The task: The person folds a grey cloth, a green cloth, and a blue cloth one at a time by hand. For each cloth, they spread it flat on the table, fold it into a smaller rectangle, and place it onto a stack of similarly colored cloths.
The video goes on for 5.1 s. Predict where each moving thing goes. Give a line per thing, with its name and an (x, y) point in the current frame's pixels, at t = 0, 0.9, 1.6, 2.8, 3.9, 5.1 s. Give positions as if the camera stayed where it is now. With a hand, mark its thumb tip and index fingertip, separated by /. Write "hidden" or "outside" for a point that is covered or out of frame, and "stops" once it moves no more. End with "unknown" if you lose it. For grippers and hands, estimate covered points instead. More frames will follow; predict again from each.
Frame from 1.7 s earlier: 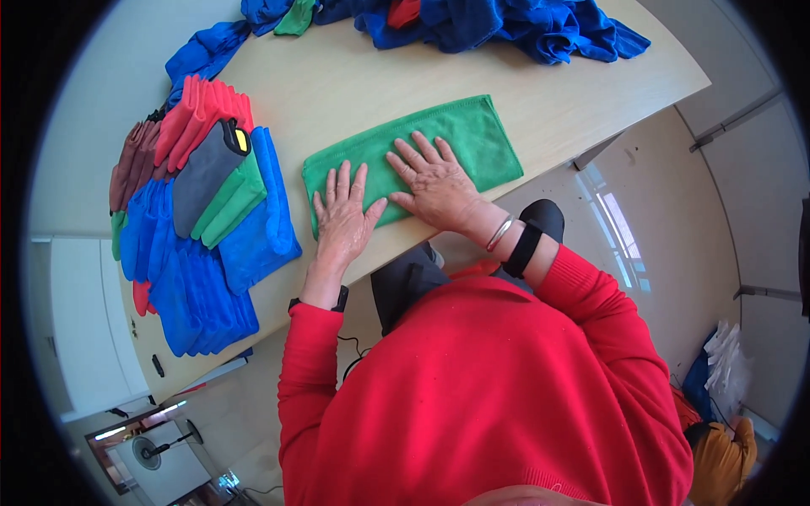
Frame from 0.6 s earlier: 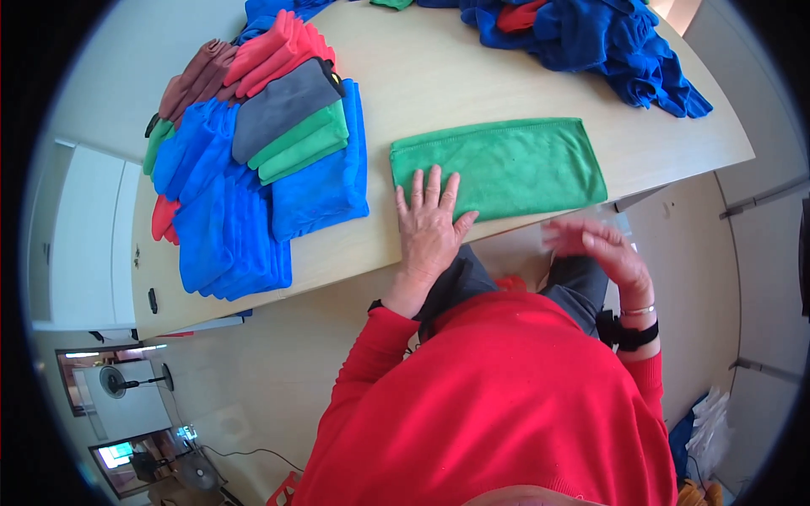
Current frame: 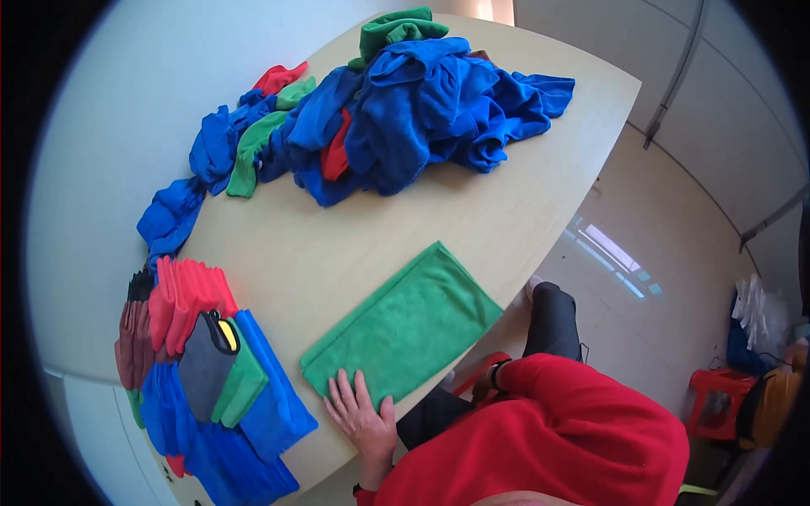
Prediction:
left hand: (390, 397)/(358, 375) (394, 404)/(364, 384) (376, 370)/(351, 347) (372, 344)/(345, 322) (348, 350)/(320, 334) (327, 354)/(313, 345)
right hand: (474, 403)/(476, 399) (507, 381)/(504, 378) (415, 333)/(393, 305) (398, 328)/(378, 298) (439, 268)/(423, 239) (432, 245)/(420, 234)

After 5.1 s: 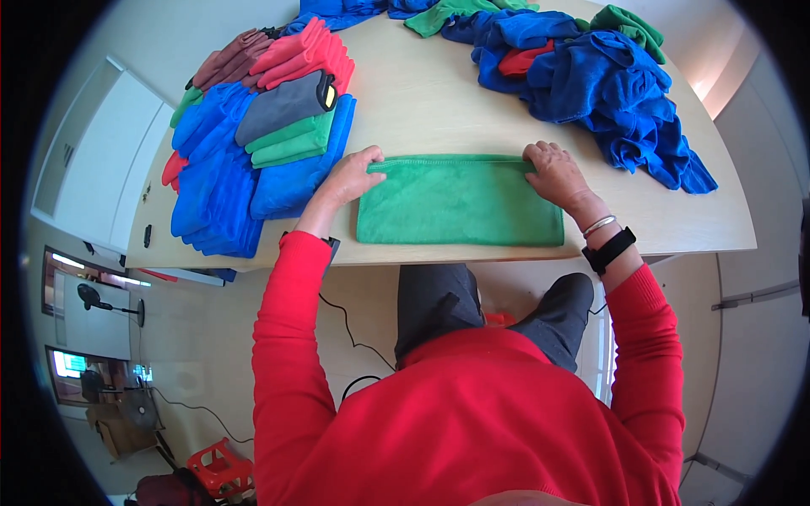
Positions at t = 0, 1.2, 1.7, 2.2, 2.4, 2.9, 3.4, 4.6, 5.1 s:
green cloth: (458, 200) (478, 195) (483, 193) (464, 193) (453, 193) stops
left hand: (382, 179)/(378, 164) (396, 167)/(393, 157) (389, 161)/(391, 152) (374, 161)/(365, 149) (390, 168)/(380, 154) (376, 161)/(370, 146) (424, 216)/(421, 183) (398, 181)/(385, 155) (396, 194)/(379, 168)
right hand: (531, 175)/(530, 160) (544, 173)/(547, 166) (541, 163)/(547, 162) (553, 163)/(552, 145) (508, 184)/(507, 154) (486, 193)/(491, 158) (434, 219)/(441, 181) (487, 174)/(496, 145) (520, 189)/(529, 160)

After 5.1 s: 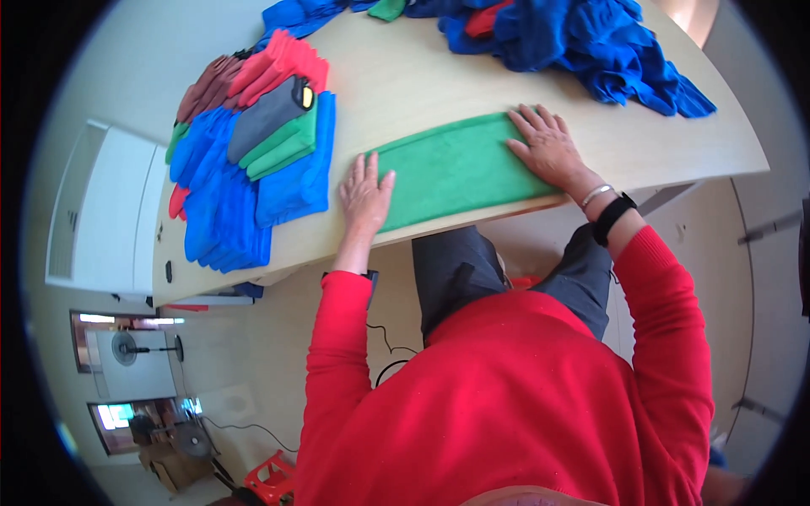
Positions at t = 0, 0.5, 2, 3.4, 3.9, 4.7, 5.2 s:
green cloth: (453, 170) (453, 170) (441, 176) (498, 147) stops
left hand: (387, 173)/(366, 154) (374, 183)/(350, 170) (355, 176)/(364, 161) (507, 143)/(495, 131) (517, 190)/(488, 140) (519, 171)/(491, 126) (498, 184)/(488, 152)
right hand: (508, 140)/(511, 110) (504, 137)/(503, 107) (450, 166)/(454, 134) (502, 198)/(496, 175) (508, 148)/(506, 120) (553, 169)/(542, 132) (564, 168)/(542, 140)

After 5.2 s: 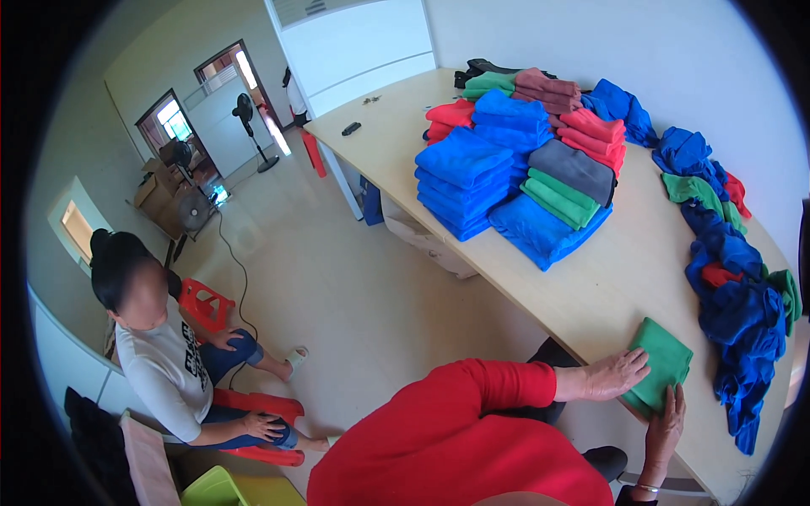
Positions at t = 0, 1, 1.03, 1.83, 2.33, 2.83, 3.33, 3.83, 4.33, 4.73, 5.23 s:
green cloth: (658, 367) (658, 367) (658, 367) (658, 367) (658, 367) (648, 370) (616, 165) (590, 162) (595, 167) stops
left hand: (629, 386)/(646, 365) (613, 374)/(636, 363) (614, 374)/(637, 363) (608, 393)/(635, 370) (621, 373)/(631, 347) (655, 358)/(655, 353) (601, 145)/(603, 141) (537, 138)/(540, 148) (333, 111)/(339, 110) (637, 161)/(635, 162) (712, 233)/(710, 214)
right hand: (662, 416)/(672, 390) (659, 379)/(674, 362) (657, 376)/(673, 359) (687, 363)/(700, 350) (649, 370)/(667, 353) (658, 373)/(672, 355) (665, 384)/(673, 373) (662, 389)/(668, 378) (655, 388)/(663, 374) (668, 407)/(683, 395) (669, 407)/(686, 398)

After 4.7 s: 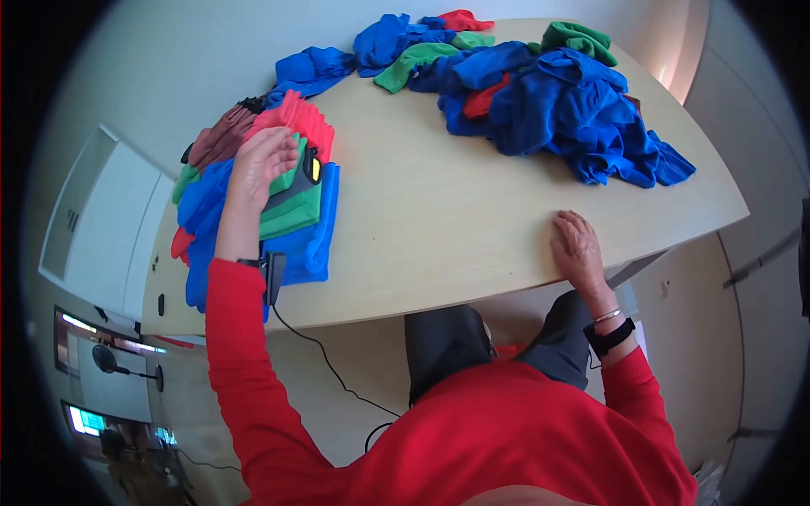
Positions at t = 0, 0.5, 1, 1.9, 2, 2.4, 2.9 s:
large blue cloth: (485, 67) (481, 62) (466, 45) (368, 97) (386, 85) (435, 98) (421, 146)
left hand: (279, 133)/(285, 132) (443, 80)/(428, 69) (426, 20)/(421, 20) outside outside outside (408, 8)/(413, 15)
right hand: (556, 243)/(557, 220) (555, 244)/(563, 219) (556, 243)/(564, 220) (558, 240)/(566, 218) (555, 235)/(563, 214) (519, 119)/(494, 123) (448, 112)/(480, 56)

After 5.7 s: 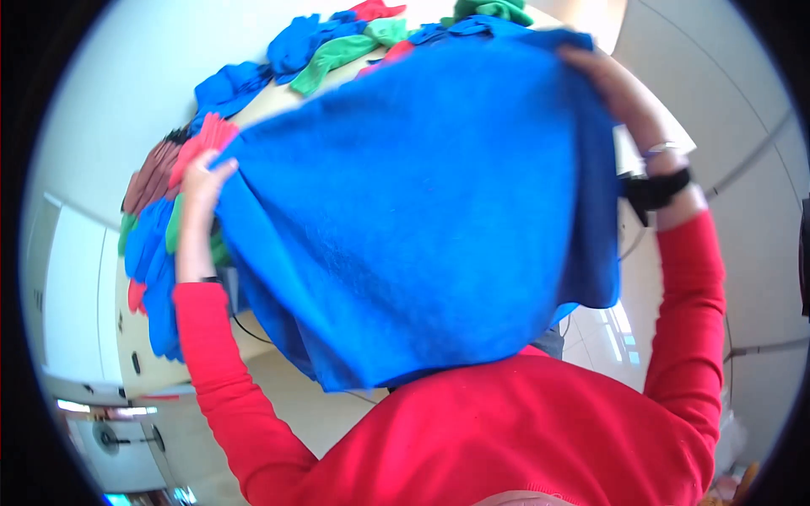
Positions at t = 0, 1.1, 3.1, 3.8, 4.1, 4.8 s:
large blue cloth: (424, 215) (454, 217) (439, 167) (458, 211) stops
heap of crumpled, mostly blue cloths: (481, 28) (489, 55) hidden (538, 83) stops
left hand: (236, 160)/(227, 152) (443, 93)/(422, 69) (161, 138)/(159, 123) (393, 223)/(389, 199) (367, 224)/(363, 210) (452, 172)/(451, 172)
right hand: (573, 62)/(557, 58) (530, 97)/(533, 92) (646, 10)/(632, 0) (515, 190)/(504, 160) (538, 170)/(537, 145) unknown

